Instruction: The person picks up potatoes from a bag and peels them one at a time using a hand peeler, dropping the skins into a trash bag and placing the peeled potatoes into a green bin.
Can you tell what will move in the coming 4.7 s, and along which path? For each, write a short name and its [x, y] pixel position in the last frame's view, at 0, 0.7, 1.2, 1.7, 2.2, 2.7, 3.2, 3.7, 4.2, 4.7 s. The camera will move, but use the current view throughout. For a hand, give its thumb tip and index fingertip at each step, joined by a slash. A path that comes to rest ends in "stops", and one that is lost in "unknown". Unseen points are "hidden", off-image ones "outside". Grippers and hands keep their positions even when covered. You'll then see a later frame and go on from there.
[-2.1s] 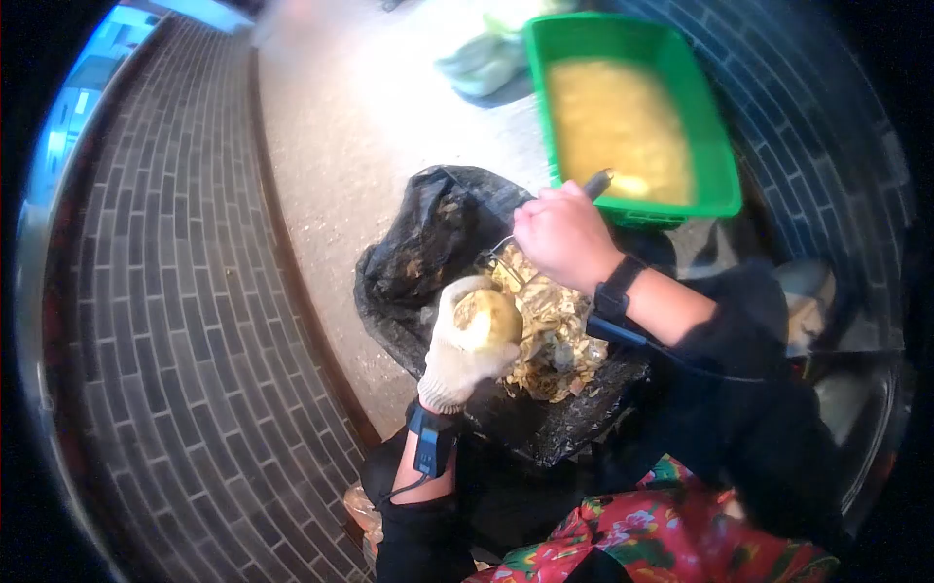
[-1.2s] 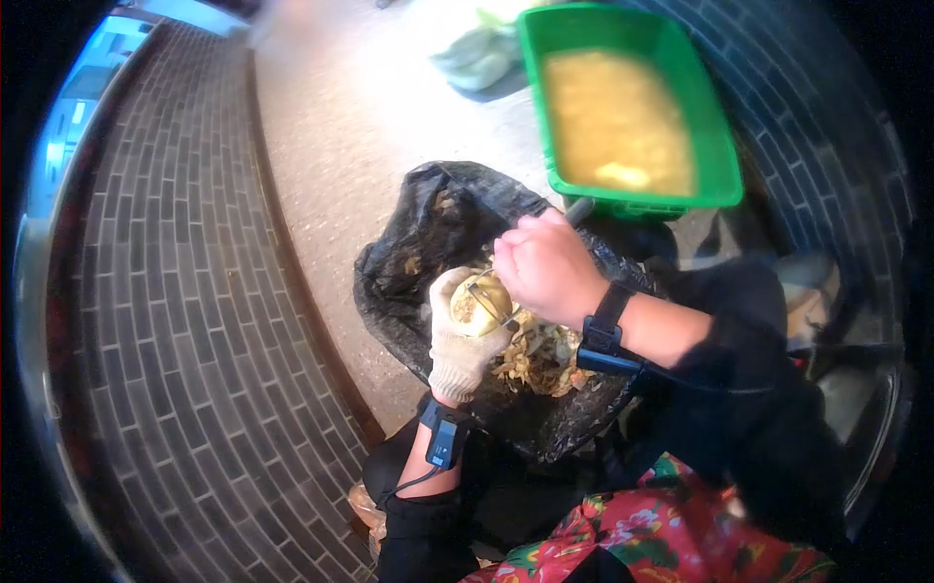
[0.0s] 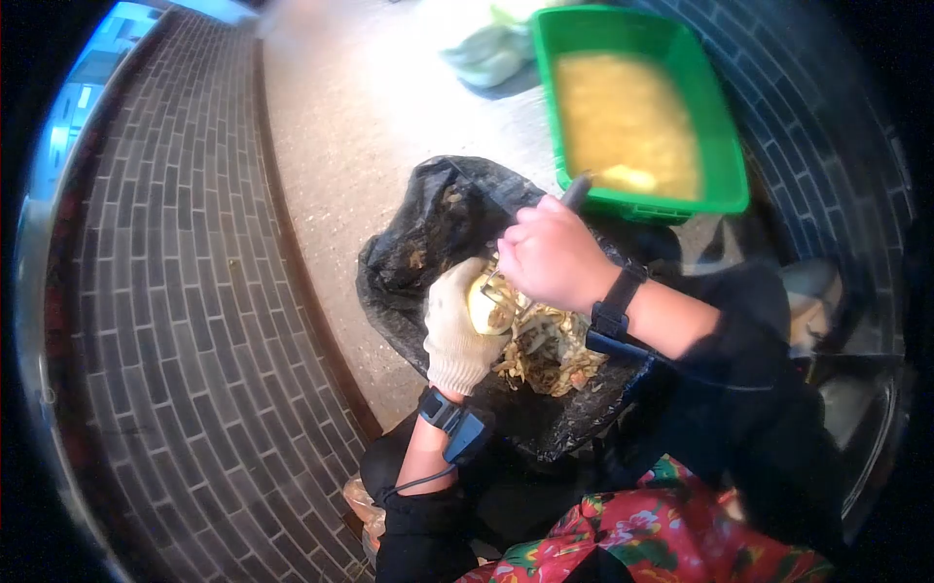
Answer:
metal hand peeler: [534, 238] [553, 210] [529, 256] [538, 232] [526, 245] [528, 234] [526, 238] [533, 228] [527, 237] [523, 237]
left hand: [508, 308]/[483, 267] [496, 310]/[447, 259] [499, 306]/[479, 270] [497, 315]/[472, 273] [505, 310]/[475, 269] [506, 317]/[473, 278] [507, 310]/[474, 276] [508, 322]/[479, 280] [502, 315]/[473, 278] [500, 308]/[470, 274]
right hand: [499, 243]/[523, 263] [523, 222]/[545, 239] [494, 263]/[518, 282] [502, 238]/[526, 258] [492, 248]/[516, 268] [494, 242]/[519, 259] [493, 245]/[516, 263] [496, 232]/[519, 250] [491, 241]/[512, 259] [486, 240]/[509, 258]

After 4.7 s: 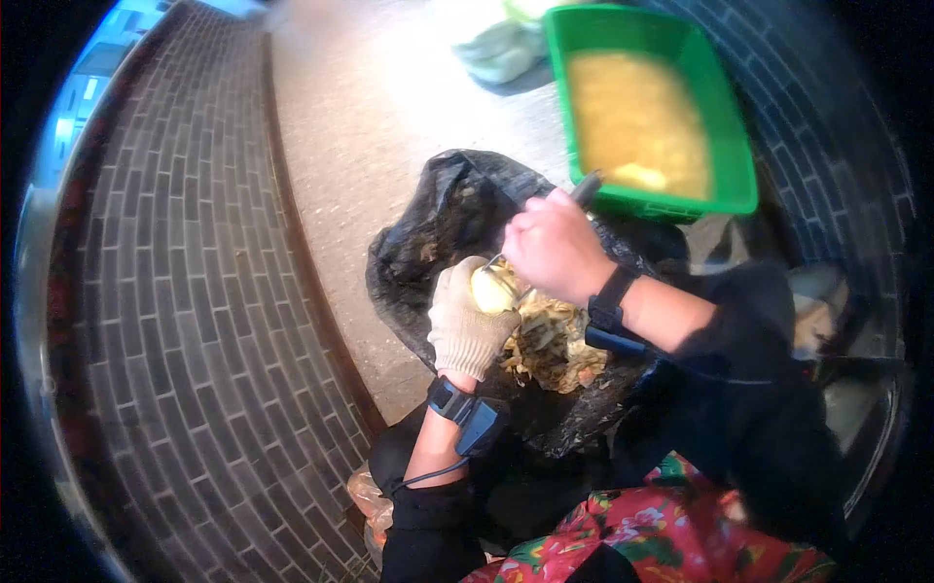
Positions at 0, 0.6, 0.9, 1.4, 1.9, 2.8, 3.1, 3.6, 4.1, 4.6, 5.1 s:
metal hand peeler: [540, 230] [550, 219] [545, 224] [556, 212] [544, 199] [834, 128] [826, 124] [678, 184] [659, 225] [642, 257] [629, 282]
potato: [493, 289] [502, 295] [491, 286] [494, 295] [469, 282] [655, 175] hidden hidden hidden hidden hidden
left hand: [514, 301]/[485, 266] [516, 306]/[491, 268] [513, 295]/[483, 268] [512, 314]/[487, 268] [475, 295]/[470, 251] [667, 178]/[637, 162] [637, 140]/[618, 125] [328, 516]/[289, 481] [384, 574]/[381, 566] [424, 508]/[411, 493] [437, 515]/[431, 509]
right hand: [504, 233]/[526, 251] [516, 224]/[536, 243] [515, 225]/[529, 242] [519, 219]/[539, 236] [534, 171]/[550, 215] [837, 115]/[836, 126] [833, 110]/[829, 123] [668, 117]/[661, 169] [593, 246]/[597, 236] [621, 295]/[633, 291] [619, 299]/[642, 303]

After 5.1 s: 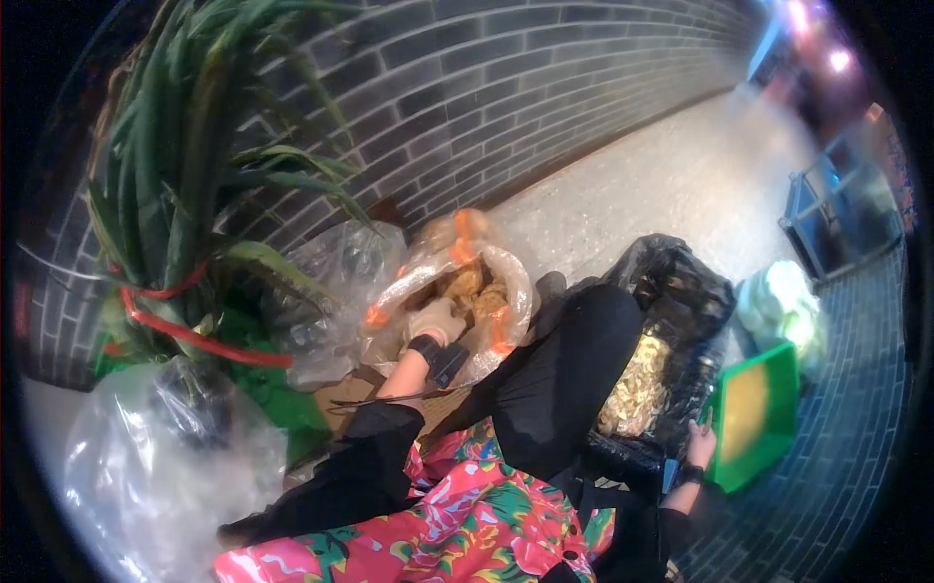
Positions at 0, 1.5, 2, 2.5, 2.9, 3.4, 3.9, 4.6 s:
metal hand peeler: [706, 423] [683, 443] [684, 472] [677, 481] [676, 476] [668, 476] [672, 443] [693, 417]
potato: [454, 310] [719, 334] [696, 333] [699, 341] [701, 344] [696, 355] [674, 330] [687, 356]
left hand: [461, 320]/[452, 308] [725, 313]/[725, 331] [710, 305]/[709, 316] [714, 320]/[709, 327] [716, 323]/[714, 331] [713, 332]/[709, 343] [690, 303]/[688, 317] [707, 330]/[700, 350]
right hand: [691, 421]/[694, 436] [680, 435]/[675, 440] [680, 458]/[672, 463] [673, 466]/[666, 474] [669, 464]/[663, 471] [661, 463]/[655, 470] [673, 432]/[665, 437] [697, 409]/[689, 410]

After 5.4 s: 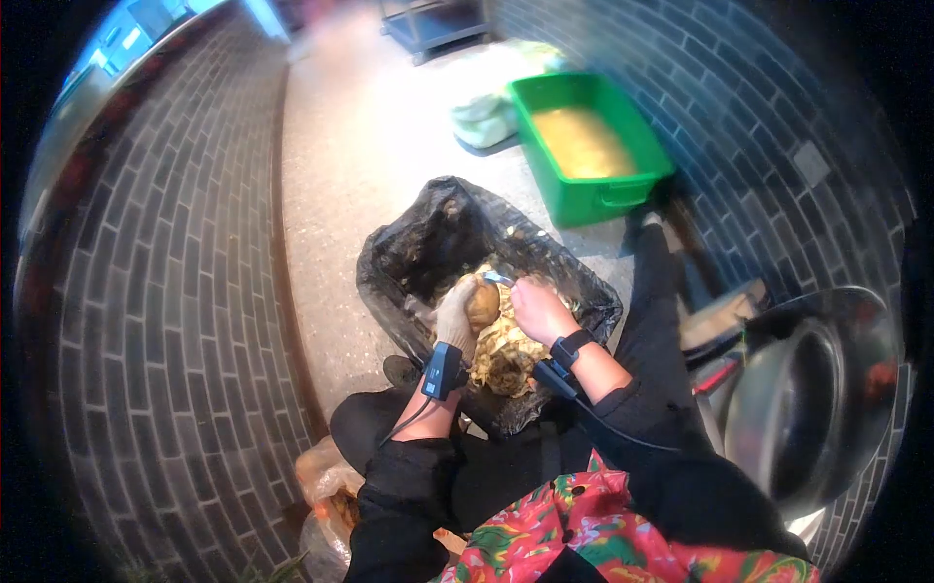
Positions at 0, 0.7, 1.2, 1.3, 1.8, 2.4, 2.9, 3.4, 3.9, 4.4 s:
metal hand peeler: [512, 287] [503, 264] [483, 282] [480, 290] [462, 331] [500, 268] [479, 264] [451, 289] [455, 267] [447, 287]
potato: [480, 302] [474, 284] [460, 294] [457, 294] [426, 289] [451, 276] [454, 276] [407, 272] [429, 278] [431, 287]
left hand: [467, 279]/[478, 279] [459, 265]/[469, 259] [441, 273]/[449, 269] [436, 274]/[446, 271] [395, 276]/[419, 275] [430, 259]/[452, 255] [430, 259]/[447, 252] [384, 267]/[397, 259] [409, 266]/[419, 258] [403, 278]/[420, 274]
right hand: [511, 291]/[518, 298] [506, 268]/[511, 271] [489, 295]/[493, 290] [484, 301]/[489, 298] [462, 334]/[470, 335] [500, 281]/[503, 265] [497, 278]/[485, 254] [468, 307]/[461, 285] [469, 285]/[460, 261] [459, 314]/[456, 283]

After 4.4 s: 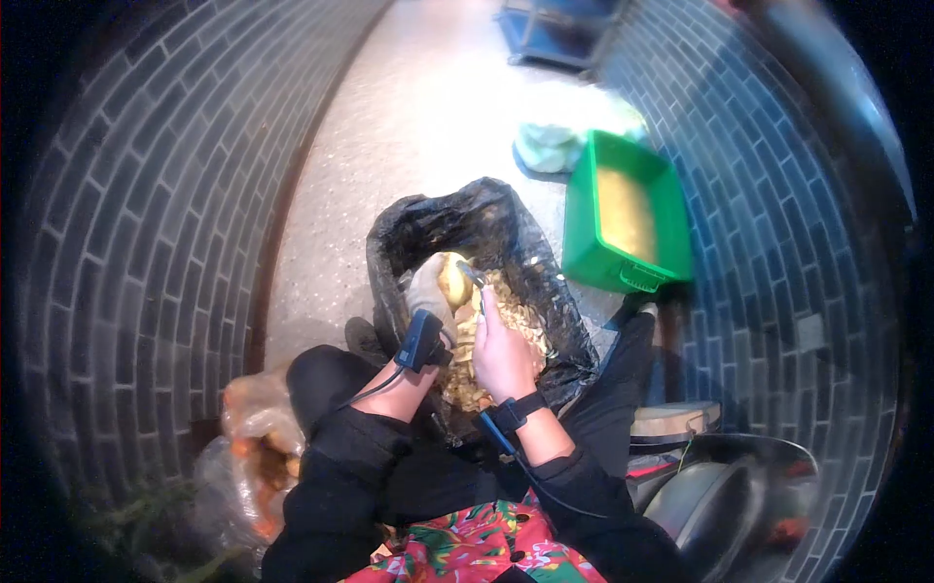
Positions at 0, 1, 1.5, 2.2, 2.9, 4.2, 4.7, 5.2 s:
metal hand peeler: [480, 290] [492, 280] [498, 299] [494, 283] [509, 271] [491, 284] [464, 299] [512, 257]
potato: [454, 280] [453, 263] [446, 250] [453, 259] [461, 261] [453, 262] [427, 253] [464, 259]
left hand: [432, 258]/[449, 262] [432, 240]/[449, 239] [425, 231]/[446, 233] [436, 241]/[456, 242] [457, 245]/[459, 240] [458, 258]/[453, 243] [407, 237]/[428, 239] [449, 237]/[460, 234]
right hand: [481, 321]/[489, 290] [495, 306]/[498, 275] [502, 326]/[504, 300] [502, 308]/[501, 279] [518, 296]/[517, 271] [493, 311]/[497, 280] [471, 328]/[472, 300] [524, 277]/[520, 254]

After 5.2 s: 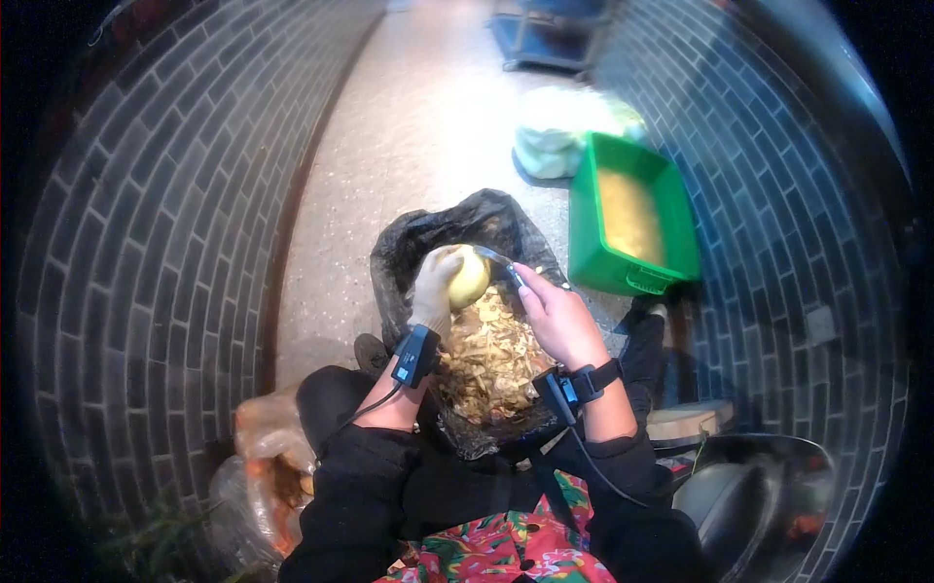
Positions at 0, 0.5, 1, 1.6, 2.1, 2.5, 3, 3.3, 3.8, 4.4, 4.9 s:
metal hand peeler: [512, 273] [484, 322] [511, 276] [475, 302] [465, 329] [479, 291] [460, 335] [491, 301] [464, 301] [504, 298] [504, 270]
potato: [466, 275] [442, 267] [464, 278] [440, 281] [426, 275] [441, 271] [425, 273] [442, 268] [433, 282] [444, 268] [462, 270]
left hand: [449, 254]/[460, 250] [428, 250]/[435, 249] [444, 255]/[469, 261] [417, 259]/[440, 263] [400, 263]/[428, 263] [410, 255]/[441, 255] [410, 261]/[441, 262] [409, 254]/[440, 253] [407, 266]/[429, 265] [416, 252]/[446, 247] [453, 254]/[466, 251]
right hand: [525, 292]/[521, 269] [494, 338]/[488, 314] [520, 298]/[520, 271] [475, 336]/[482, 302] [471, 353]/[472, 322] [483, 321]/[485, 286] [457, 362]/[461, 325] [493, 329]/[497, 293] [463, 338]/[471, 300] [505, 327]/[512, 288] [508, 295]/[511, 265]

